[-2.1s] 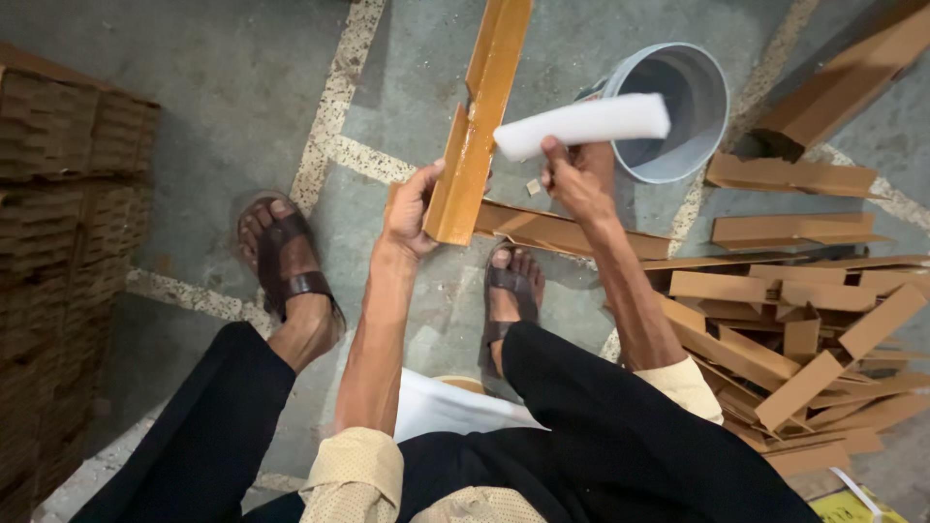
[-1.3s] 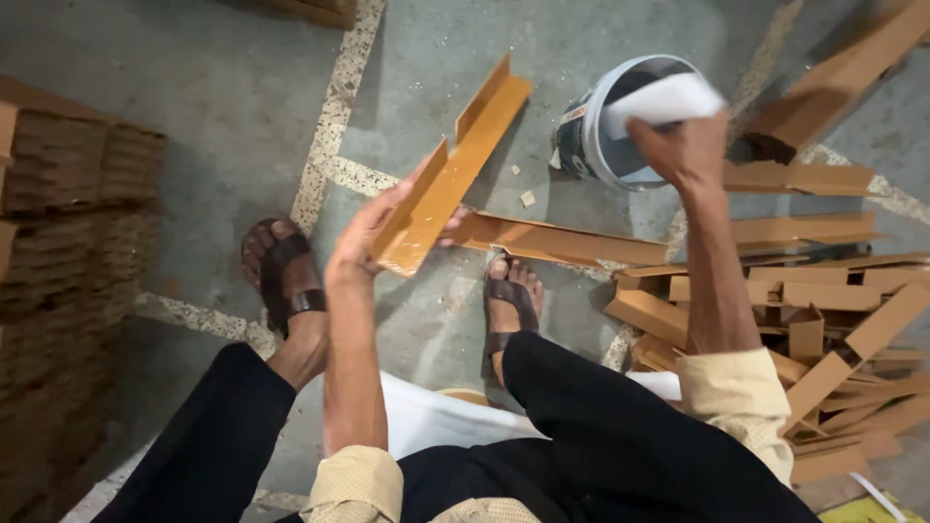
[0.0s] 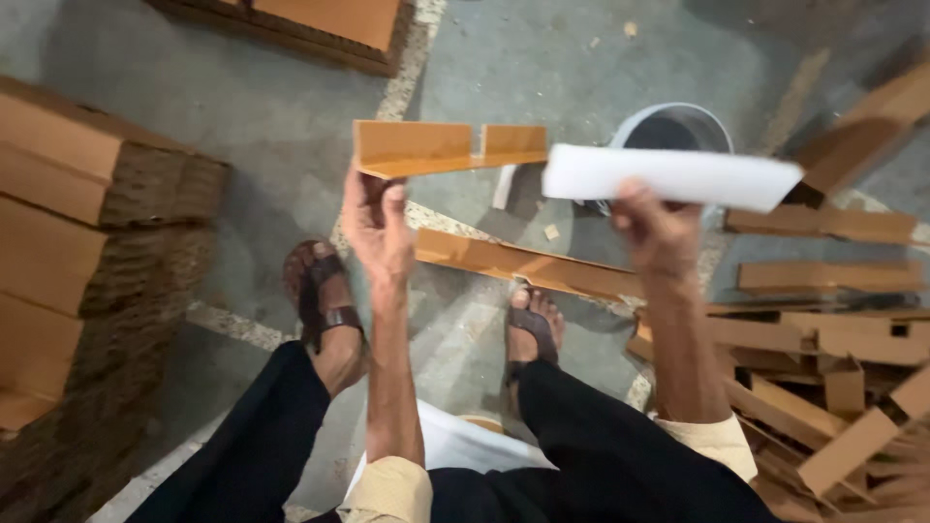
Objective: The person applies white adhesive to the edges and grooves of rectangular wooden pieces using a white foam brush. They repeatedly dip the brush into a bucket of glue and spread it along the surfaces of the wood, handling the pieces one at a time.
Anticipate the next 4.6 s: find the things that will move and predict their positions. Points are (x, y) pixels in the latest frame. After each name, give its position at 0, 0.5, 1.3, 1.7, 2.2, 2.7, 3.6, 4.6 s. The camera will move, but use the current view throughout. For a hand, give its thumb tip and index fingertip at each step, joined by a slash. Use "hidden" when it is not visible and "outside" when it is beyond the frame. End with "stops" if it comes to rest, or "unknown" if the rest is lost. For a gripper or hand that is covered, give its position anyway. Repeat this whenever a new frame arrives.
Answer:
white foam strip brush: (671, 176) (546, 232) (561, 233) (570, 231) (578, 233) (615, 265) (548, 257) (584, 211)
notched brown L-shaped piece: (465, 150) (471, 151) (481, 175) (487, 185) stops
left hand: (394, 188)/(370, 152) (457, 200)/(421, 149) (472, 197)/(451, 145) (464, 201)/(441, 146) (470, 204)/(450, 146) (471, 204)/(461, 147) (471, 208)/(452, 151) (466, 190)/(461, 140)
right hand: (627, 186)/(635, 179) (496, 212)/(499, 192) (523, 197)/(537, 180) (536, 215)/(533, 177) (541, 205)/(550, 192) (568, 235)/(578, 223) (525, 236)/(522, 222) (547, 185)/(557, 171)

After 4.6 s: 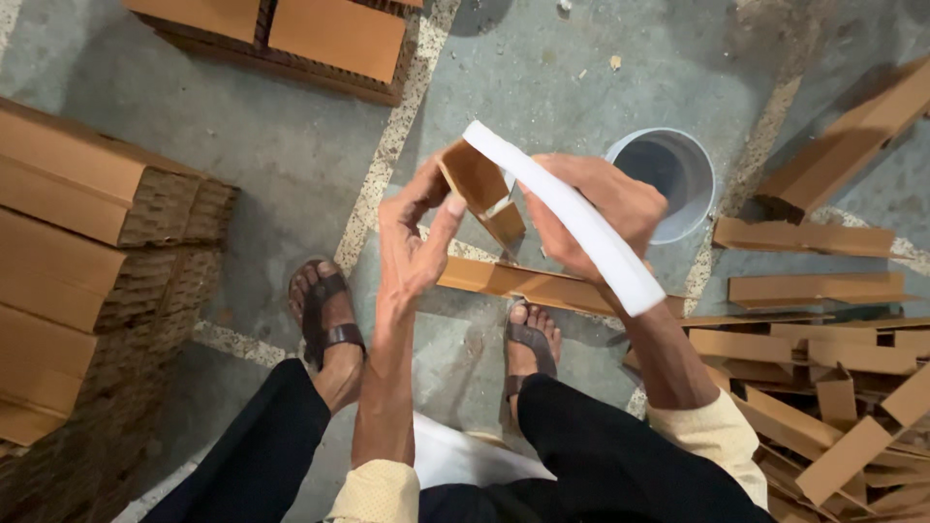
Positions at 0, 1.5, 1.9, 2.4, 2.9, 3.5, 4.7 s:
white foam strip brush: (570, 208) (747, 254) (713, 205) (731, 216) (652, 175) (733, 172) (511, 209)
notched brown L-shaped piece: (485, 193) (489, 172) (498, 169) (491, 167) (474, 185) (497, 211) (487, 204)
left hand: (462, 195)/(457, 151) (484, 204)/(508, 199) (501, 227)/(531, 212) (507, 224)/(531, 216) (485, 241)/(508, 226) (509, 265)/(525, 266) (508, 270)/(514, 268)
right hand: (536, 185)/(544, 172) (702, 234)/(725, 228) (680, 199)/(690, 192) (687, 218)/(708, 209) (633, 188)/(650, 179) (717, 175)/(724, 173) (509, 233)/(523, 227)

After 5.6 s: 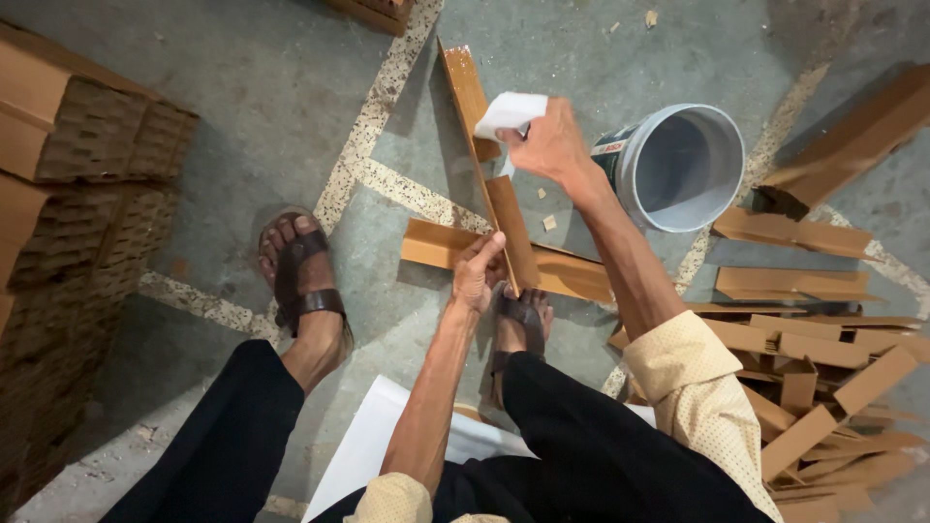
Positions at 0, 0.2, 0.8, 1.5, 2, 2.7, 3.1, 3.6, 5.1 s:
white foam strip brush: (509, 113) (518, 133) (509, 126) (516, 163) (550, 157) (569, 149) (519, 169) (748, 187) (564, 217)
notched brown L-shaped piece: (487, 169) (484, 168) (481, 169) (481, 162) (487, 168) (481, 159) (483, 156) (485, 155) (510, 161)
left hand: (498, 241)/(503, 235) (494, 239)/(502, 236) (487, 236)/(496, 234) (486, 230)/(496, 233) (478, 226)/(497, 226) (481, 227)/(497, 227) (491, 223)/(500, 225) (485, 219)/(496, 225) (510, 226)/(515, 228)
right hand: (505, 132)/(508, 117) (517, 150)/(528, 138) (512, 147)/(520, 133) (507, 197)/(517, 188) (530, 156)/(522, 142) (552, 168)/(548, 138) (509, 190)/(518, 177) (691, 191)/(706, 172) (542, 226)/(548, 212)

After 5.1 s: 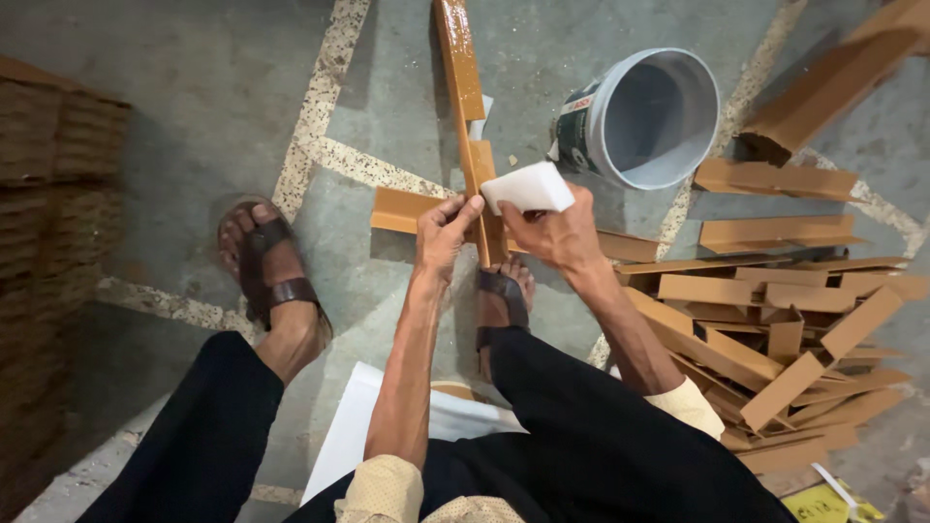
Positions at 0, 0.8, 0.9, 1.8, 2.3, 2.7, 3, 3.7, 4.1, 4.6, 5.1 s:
white foam strip brush: (526, 189) (528, 121) (507, 129) (574, 181) (504, 181) (523, 153) (506, 202) (531, 218) (527, 182) (542, 180) (555, 165)
notched brown L-shaped piece: (469, 128) (457, 130) (456, 125) (444, 102) (436, 100) (443, 100) (442, 96) (439, 96) stops
left hand: (476, 200)/(483, 200) (471, 200)/(481, 199) (468, 200)/(478, 195) (456, 163)/(469, 162) (454, 163)/(461, 165) (455, 164)/(461, 167) (452, 165)/(456, 165) (449, 162)/(455, 168) (443, 163)/(454, 165) (437, 163)/(448, 166) (433, 169)/(443, 173)
right hand: (503, 200)/(509, 184) (496, 135)/(506, 118) (484, 140)/(488, 122) (529, 197)/(533, 181) (479, 203)/(491, 184) (486, 168)/(496, 160) (482, 221)/(487, 208) (508, 233)/(516, 224) (497, 197)/(506, 188) (504, 193)/(517, 184) (513, 184)/(514, 169)

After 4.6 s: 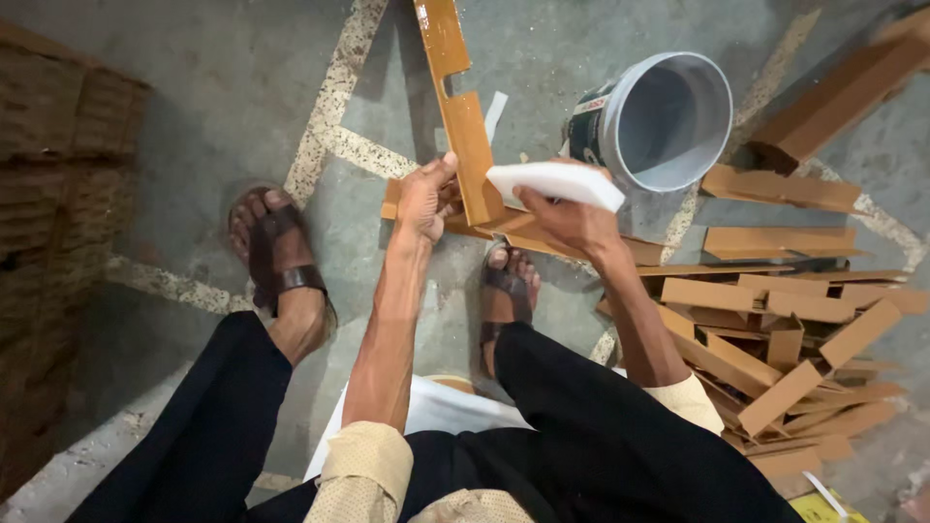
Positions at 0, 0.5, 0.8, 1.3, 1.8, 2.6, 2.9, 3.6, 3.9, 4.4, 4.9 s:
white foam strip brush: (557, 182) (571, 167) (571, 172) (480, 122) (581, 254) (715, 260) (712, 165) (740, 108) (767, 131) (724, 172) (802, 173)
notched brown L-shaped piece: (455, 87) (456, 90) (448, 90) (448, 93) (496, 81) (842, 7) stops
notched brown L-shaped piece: (504, 227) (504, 227) (504, 227) (504, 227) (504, 227) (521, 222) (508, 228) (538, 181) (535, 148) (641, 183) (699, 238)
left hand: (451, 159)/(462, 163) (447, 165)/(457, 169) (448, 171)/(449, 154) (450, 179)/(442, 152) (459, 161)/(450, 126) (387, 190)/(343, 191) (366, 193)/(346, 176) (509, 188)/(505, 159) (495, 187)/(496, 156) (549, 233)/(554, 189) (571, 278)/(592, 190)
right hand: (519, 192)/(532, 184) (529, 183)/(530, 169) (528, 203)/(532, 180) (483, 139)/(479, 123) (547, 262)/(540, 246) (670, 235)/(691, 219) (682, 157)/(690, 151) (710, 120)/(715, 115) (760, 130)/(746, 128) (722, 166)/(721, 177) (739, 138)/(773, 122)

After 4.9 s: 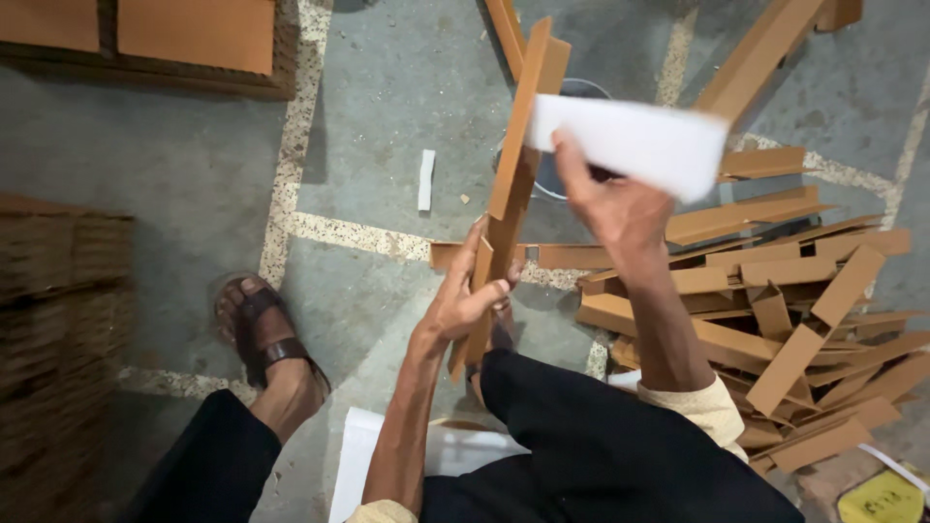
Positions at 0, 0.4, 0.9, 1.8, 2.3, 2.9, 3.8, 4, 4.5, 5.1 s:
white foam strip brush: (628, 142) (609, 40) (671, 20) (697, 69) (577, 172) (565, 199) (641, 78) (614, 74) (572, 142) (669, 106)
notched brown L-shaped piece: (503, 221) (501, 229) (491, 230) (489, 226) (489, 227) (490, 226) (488, 225) (488, 228) (482, 223) (431, 207)
left hand: (502, 289)/(499, 209) (497, 294)/(489, 218) (487, 293)/(478, 216) (480, 291)/(470, 216) (476, 293)/(473, 216) (477, 292)/(472, 212) (478, 292)/(469, 217) (479, 294)/(471, 215) (474, 292)/(470, 212) (431, 239)/(438, 213)
right hand: (565, 132)/(588, 111) (575, 44)/(617, 29) (585, 44)/(621, 9) (598, 82)/(605, 71) (544, 191)/(545, 171) (527, 187)/(523, 169) (589, 50)/(580, 31) (567, 54)/(567, 42) (519, 140)/(517, 127) (604, 120)/(617, 108)

